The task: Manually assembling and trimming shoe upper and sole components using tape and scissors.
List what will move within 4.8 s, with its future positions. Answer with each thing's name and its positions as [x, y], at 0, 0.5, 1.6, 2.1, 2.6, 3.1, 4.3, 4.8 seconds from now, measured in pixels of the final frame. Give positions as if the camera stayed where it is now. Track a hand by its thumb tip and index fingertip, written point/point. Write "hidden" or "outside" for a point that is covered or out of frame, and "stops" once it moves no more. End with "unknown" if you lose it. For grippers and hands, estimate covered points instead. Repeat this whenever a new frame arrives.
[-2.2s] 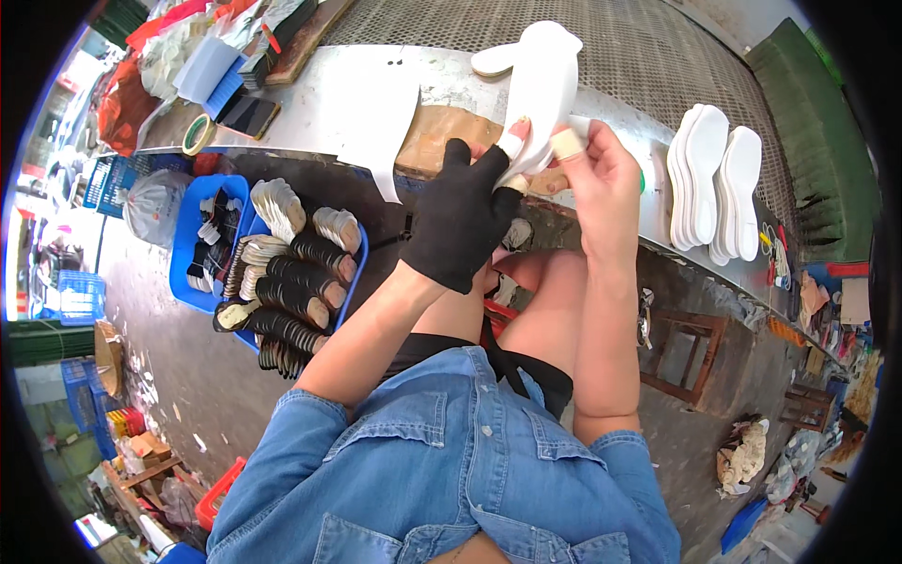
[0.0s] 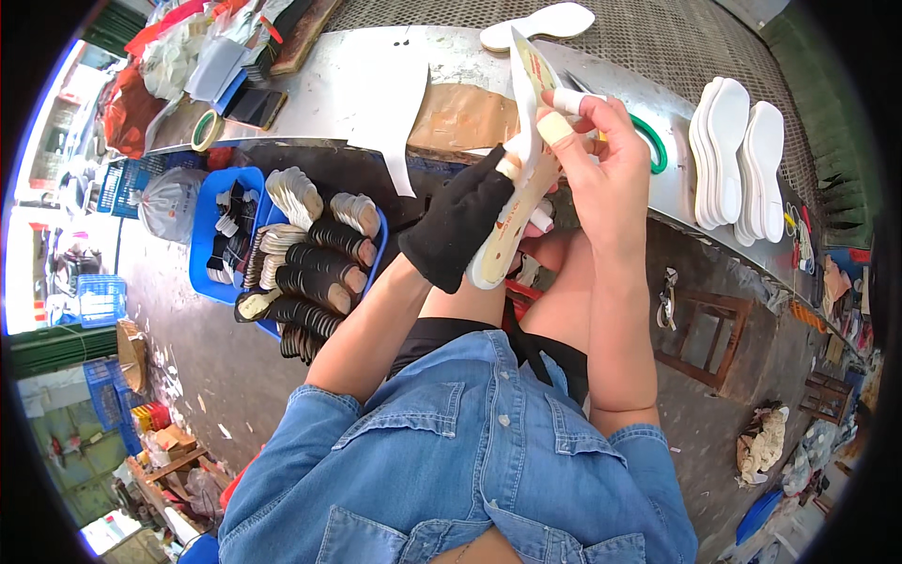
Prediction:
white-covered insole with yellow printed underside: [527, 162] [558, 160] [576, 153] [569, 158] [569, 169] [573, 191] [569, 125] [735, 140]
left hand: [506, 160]/[529, 155] [546, 167]/[550, 159] [531, 94]/[539, 114] [523, 98]/[537, 128] [528, 138]/[541, 156] [545, 201]/[556, 173] [571, 161]/[574, 147] [521, 162]/[520, 149]
right hand: [552, 129]/[570, 99] [593, 154]/[579, 136] [576, 156]/[579, 131] [613, 148]/[592, 130] [616, 151]/[602, 137] [617, 134]/[593, 129] [632, 202]/[597, 176] [729, 192]/[747, 184]

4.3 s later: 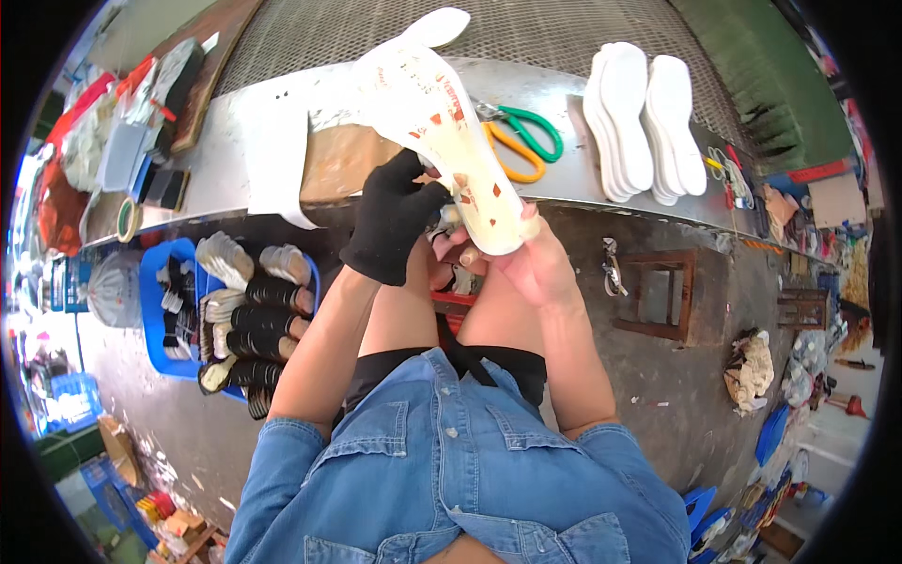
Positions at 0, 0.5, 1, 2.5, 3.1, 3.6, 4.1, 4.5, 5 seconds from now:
white-covered insole with yellow printed underside: [444, 141] [632, 102] [628, 108] stops
insole board with white top and yellow printed underside: [430, 31] [430, 31] [430, 31] [410, 97] [538, 201] [468, 203] [460, 148] [435, 148] [425, 140]
white insole cover sheet with long strip: [276, 155] [276, 155] [266, 156] [415, 171] [422, 150] [408, 108] [374, 149] [372, 158] [372, 147]
left hand: [447, 181]/[449, 165] [400, 194]/[399, 181] [245, 183]/[236, 178] [360, 151]/[398, 147] [381, 151]/[398, 137] [389, 207]/[371, 149] [341, 128]/[351, 104] [394, 206]/[416, 174] [394, 176]/[402, 158]
right hand: [516, 207]/[477, 188] [634, 159]/[653, 145] [361, 108]/[366, 91] [556, 177]/[556, 141] [563, 233]/[552, 195] [484, 236]/[484, 223] [493, 248]/[486, 243] [494, 217]/[479, 217] [501, 216]/[496, 203]

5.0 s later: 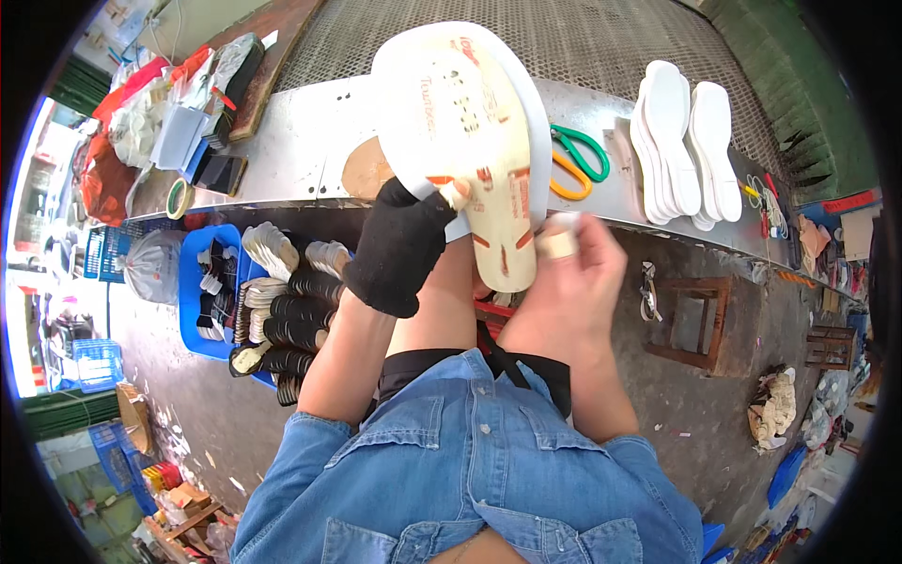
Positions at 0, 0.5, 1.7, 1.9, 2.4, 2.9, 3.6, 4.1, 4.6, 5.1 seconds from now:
insole board with white top and yellow printed underside: [482, 152] [509, 161] [489, 177] [479, 168] [537, 221] [487, 174] [474, 173] [452, 163] [466, 164] [484, 221]
white insole cover sheet with long strip: [437, 155] [481, 146] [457, 161] [448, 154] [505, 202] [479, 221] [474, 234] [406, 268] [398, 279] [398, 316]
left hand: [457, 183]/[463, 168] [498, 214]/[491, 174] [494, 238]/[487, 188] [485, 225]/[479, 178] [442, 185]/[430, 149] [469, 197]/[474, 179] [470, 197]/[464, 177] [432, 204]/[423, 174] [437, 204]/[444, 145] [430, 266]/[454, 196]
right hand: [550, 228]/[546, 217] [539, 207]/[537, 178] [532, 146]/[525, 175] [530, 166]/[531, 179] [565, 168]/[533, 159] [480, 235]/[500, 177] [504, 192]/[510, 194] [613, 108]/[550, 96] [524, 196]/[526, 176] [581, 222]/[595, 203]

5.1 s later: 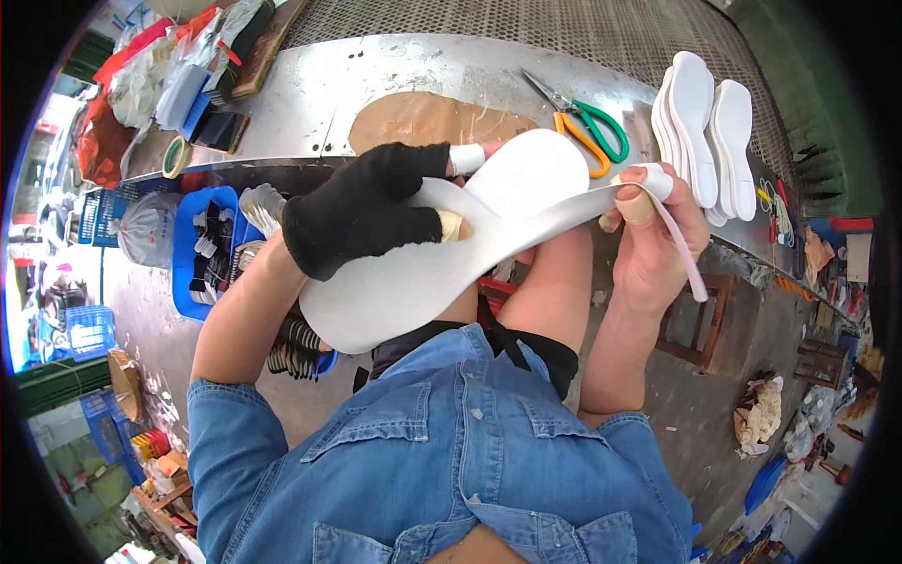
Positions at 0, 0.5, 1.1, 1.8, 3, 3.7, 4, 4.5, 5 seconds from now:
insole board with white top and yellow printed underside: [514, 180] [475, 155] [464, 120] [483, 195] [490, 196] [489, 189] [483, 181] [472, 168] [483, 167]
white insole cover sheet with long strip: [409, 279] [410, 170] [414, 59] [508, 107] [521, 83] [512, 64] [479, 57] [379, 75] [353, 150]
left hand: [446, 228]/[477, 156] [438, 121]/[466, 77] [435, 85]/[463, 82] [465, 128]/[495, 144] [496, 145]/[504, 147] [484, 147]/[505, 134] [472, 115]/[470, 106] [470, 142]/[478, 114] [484, 191]/[476, 131]
right hand: [614, 195]/[629, 177] [585, 146]/[581, 134] [543, 198]/[553, 187] [533, 189]/[542, 170] [507, 199]/[515, 189] [517, 165]/[475, 130] [500, 169]/[508, 182] [523, 161]/[519, 165] [539, 153]/[519, 158]

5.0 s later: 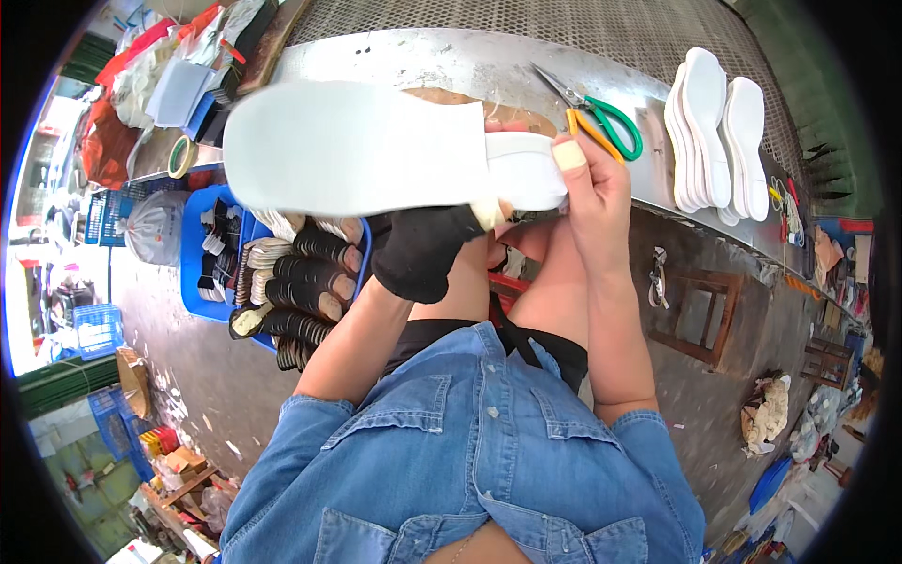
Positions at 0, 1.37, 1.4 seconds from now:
insole board with white top and yellow printed underside: [500, 166] [425, 209] [428, 211]
white insole cover sheet with long strip: [366, 148] [321, 234] [323, 234]
scissors with green and yellow handles: [588, 113] [550, 264] [549, 271]
left hand: [503, 192]/[494, 129] [452, 239]/[420, 178] [452, 237]/[425, 181]
right hand: [558, 153]/[536, 157] [555, 276]/[574, 255] [546, 295]/[569, 274]

